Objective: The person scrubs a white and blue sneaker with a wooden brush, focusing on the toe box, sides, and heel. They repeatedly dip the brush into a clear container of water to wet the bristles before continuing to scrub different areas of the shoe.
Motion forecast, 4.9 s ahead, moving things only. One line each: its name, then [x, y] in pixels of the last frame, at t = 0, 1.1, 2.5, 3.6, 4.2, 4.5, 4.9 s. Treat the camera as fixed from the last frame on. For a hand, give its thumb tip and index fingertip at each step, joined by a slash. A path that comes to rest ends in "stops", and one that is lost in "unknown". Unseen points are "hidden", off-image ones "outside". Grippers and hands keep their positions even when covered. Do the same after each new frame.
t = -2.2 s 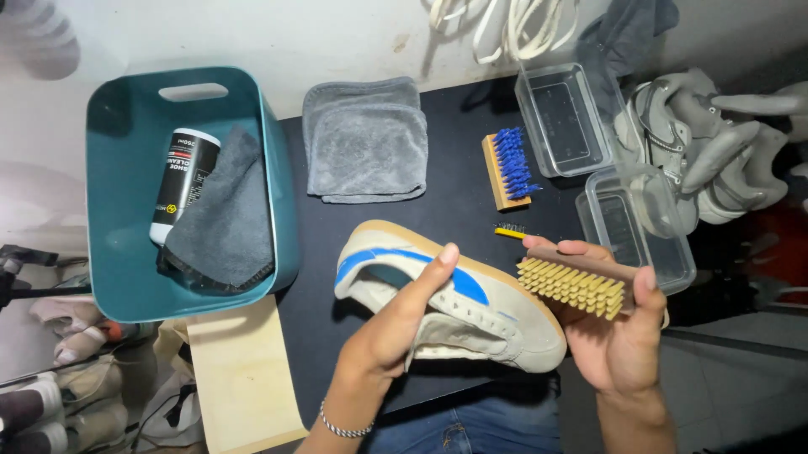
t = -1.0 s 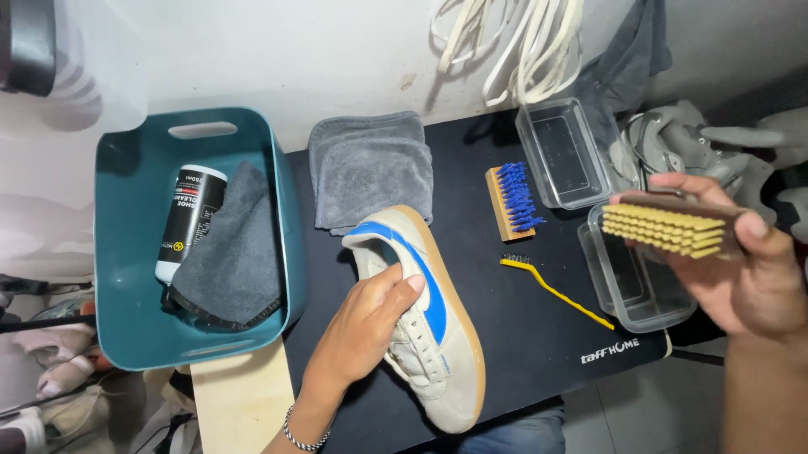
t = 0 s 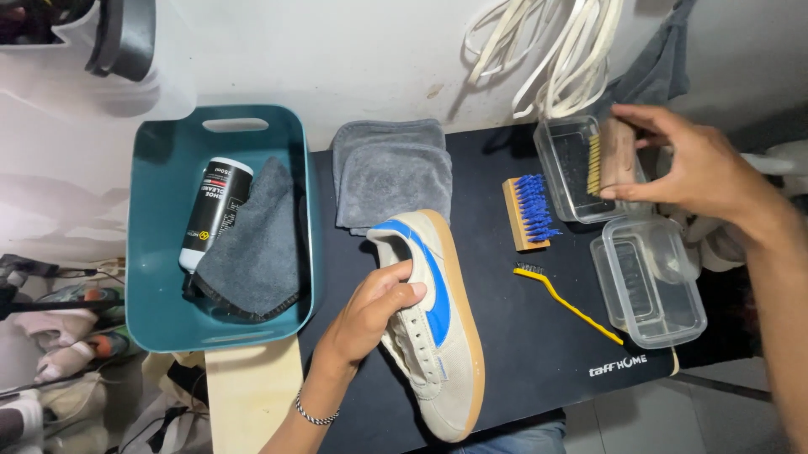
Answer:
white and blue sneaker: [429, 322] [432, 322] [445, 355] [447, 362] [458, 361] [464, 364] [464, 368]
wooden brush with yellow bristles: [611, 159] [652, 149] [495, 274] [468, 391] [496, 264] [488, 289] [485, 286]
left hand: [428, 284]/[419, 307] [435, 292]/[387, 311] [461, 286]/[437, 321] [466, 284]/[441, 313] [464, 285]/[442, 315] stops
right hand: [614, 202]/[617, 109] [624, 179]/[702, 129] [467, 318]/[492, 251] outside/[453, 384] [474, 295]/[496, 239] [451, 328]/[482, 270] [451, 325]/[482, 269]

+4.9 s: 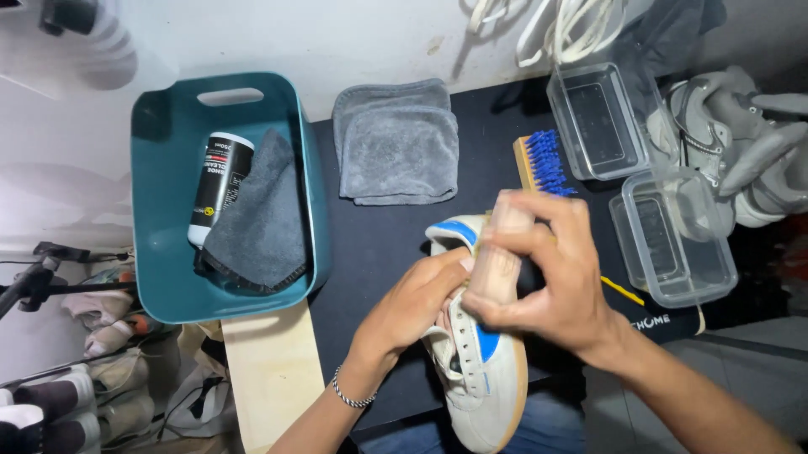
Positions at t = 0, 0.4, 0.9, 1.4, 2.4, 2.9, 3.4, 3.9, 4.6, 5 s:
white and blue sneaker: [477, 338] [461, 330] [459, 336] [471, 333] [452, 336] [453, 335] [458, 335] [463, 335] [461, 333] [466, 337]
wooden brush with yellow bristles: [497, 255] [489, 393] [488, 337] [499, 256] [483, 269] [489, 261] [504, 258] [662, 104] [629, 126] [650, 103]
left hand: [475, 260]/[454, 290] [469, 255]/[439, 284] [466, 258]/[465, 290] [471, 256]/[455, 295] [454, 252]/[420, 277] [455, 256]/[451, 290] [465, 253]/[447, 287] [463, 250]/[449, 290] [458, 250]/[432, 285] [449, 256]/[435, 286]
right hand: [463, 296]/[493, 237] outside/[472, 380] [463, 392]/[471, 323] [470, 293]/[495, 233] [453, 314]/[475, 246] [459, 305]/[479, 236] [476, 302]/[495, 235] [660, 135]/[699, 49] [645, 167]/[609, 84] [646, 154]/[664, 43]

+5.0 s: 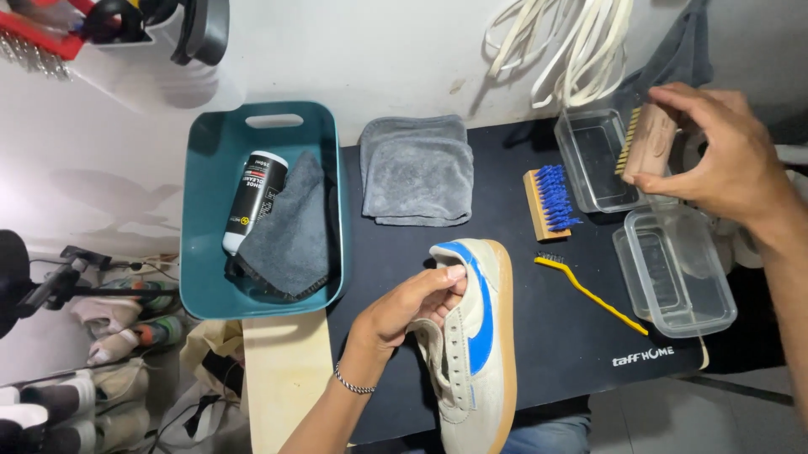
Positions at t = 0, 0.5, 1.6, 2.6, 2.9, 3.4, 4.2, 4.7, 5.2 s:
white and blue sneaker: [475, 347] [482, 344] [496, 341] [474, 309] [494, 292] [497, 283] [471, 315] [470, 315] [471, 324]
wooden brush with yellow bristles: [646, 143] [569, 323] [545, 314] [548, 296] [610, 300] [619, 322] [582, 315] [555, 340] [551, 358]
left hand: [462, 269]/[447, 297] [489, 305]/[477, 323] [498, 313]/[474, 329] [475, 288]/[463, 310] [480, 273]/[468, 302] [516, 300]/[501, 280] [501, 325]/[534, 323] [497, 320]/[535, 307] [493, 331]/[533, 318]
right hand: [643, 188]/[658, 92] [562, 385]/[570, 273] [523, 353]/[547, 283] [528, 344]/[553, 267] [640, 339]/[620, 269] [668, 344]/[612, 295] [538, 349]/[594, 287] [514, 383]/[568, 318] [521, 403]/[558, 339]

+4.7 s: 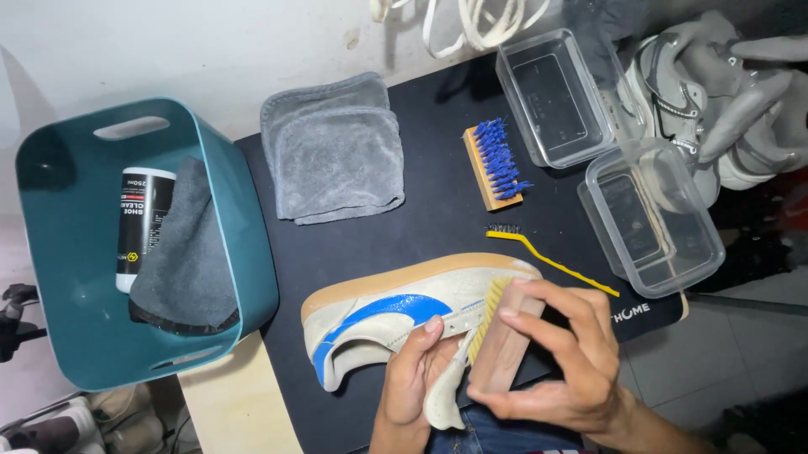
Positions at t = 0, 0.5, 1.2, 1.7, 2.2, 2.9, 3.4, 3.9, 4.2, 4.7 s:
white and blue sneaker: [410, 315] [414, 324] [415, 330] [420, 339] [414, 340] [408, 348] [399, 356] [401, 369] [391, 368] [409, 364]
wooden brush with yellow bristles: [502, 337] [498, 360] [554, 294] [544, 281] [500, 296] [528, 377] [512, 387] [490, 335] [464, 406] [447, 381]
left hand: [440, 319]/[485, 294] [438, 330]/[484, 305] [434, 342]/[465, 316] [435, 350]/[472, 325] [438, 355]/[465, 378] [433, 353]/[467, 337] [427, 355]/[451, 373] [419, 348]/[419, 410] [417, 353]/[425, 391] [424, 381]/[436, 359]
right hand: [463, 388]/[513, 313] [468, 414]/[503, 339] [513, 340]/[568, 264] [507, 325]/[552, 243] [472, 349]/[491, 267] [516, 442]/[523, 352] outside/[511, 353] [487, 406]/[492, 307] outside/[451, 393] [468, 453]/[432, 371]

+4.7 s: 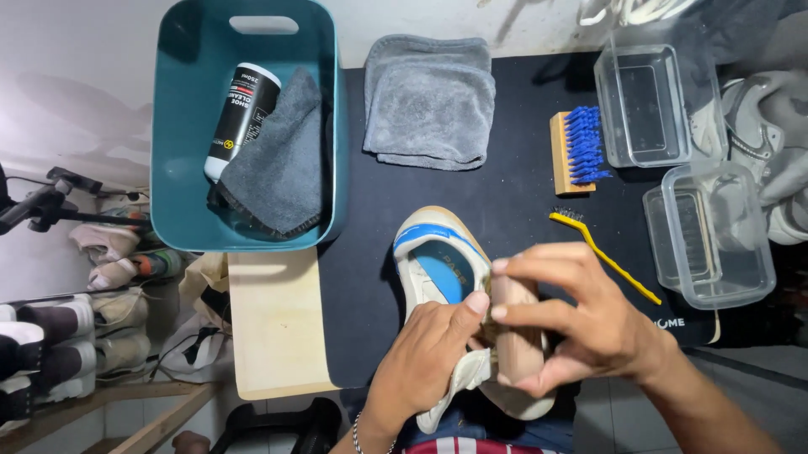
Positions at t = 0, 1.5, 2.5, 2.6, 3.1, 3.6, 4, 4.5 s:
white and blue sneaker: [465, 313] [471, 316] [454, 325] [447, 323] [447, 324] [445, 324] [435, 324] [452, 315]
wooden brush with yellow bristles: [514, 324] [476, 263] [470, 296] [472, 326] [471, 192] [472, 270] [459, 386] [508, 216]
left hand: [479, 328]/[490, 315] [458, 310]/[476, 305] [446, 321]/[409, 338] [449, 324]/[444, 335] [437, 332]/[427, 346] [438, 324]/[444, 322] [426, 323]/[396, 329] [438, 295]/[402, 293]
right hand: [524, 392]/[502, 313] [457, 326]/[477, 243] [465, 358]/[464, 272] [469, 388]/[460, 305] [470, 244]/[471, 155] [467, 339]/[472, 242] [496, 427]/[451, 385] [507, 265]/[531, 185]

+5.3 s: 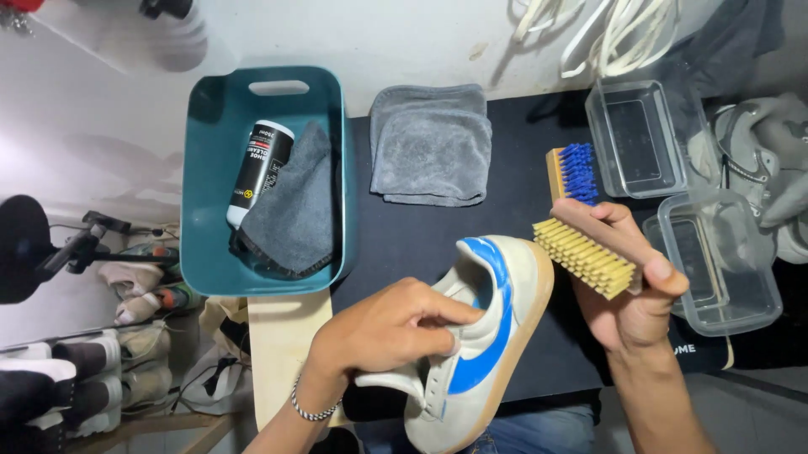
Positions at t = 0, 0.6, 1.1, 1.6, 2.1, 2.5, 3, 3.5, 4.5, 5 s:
white and blue sneaker: [480, 343] [473, 316] [467, 323] [464, 338] [478, 327] [476, 326] [469, 327] [466, 350] [464, 321] [467, 329]
wooden brush with yellow bristles: [593, 248] [644, 297] [628, 292] [631, 302] [644, 313] [583, 386] [730, 247] [676, 142] [659, 303] [558, 380]
left hand: [448, 341]/[485, 349] [456, 361]/[491, 359] [462, 349]/[491, 340] [575, 412]/[554, 379] [550, 346]/[553, 330] [543, 356]/[538, 351] [531, 368]/[532, 359] [540, 392]/[553, 371] [534, 344]/[541, 347] [533, 352]/[543, 350]
right hand: [657, 265]/[598, 218] [717, 340]/[646, 263] [690, 313]/[627, 266] [696, 325]/[631, 275] [699, 350]/[644, 268] [569, 420]/[617, 384] [756, 276]/[780, 196] [683, 186]/[672, 98] [636, 373]/[685, 246] [543, 453]/[584, 362]

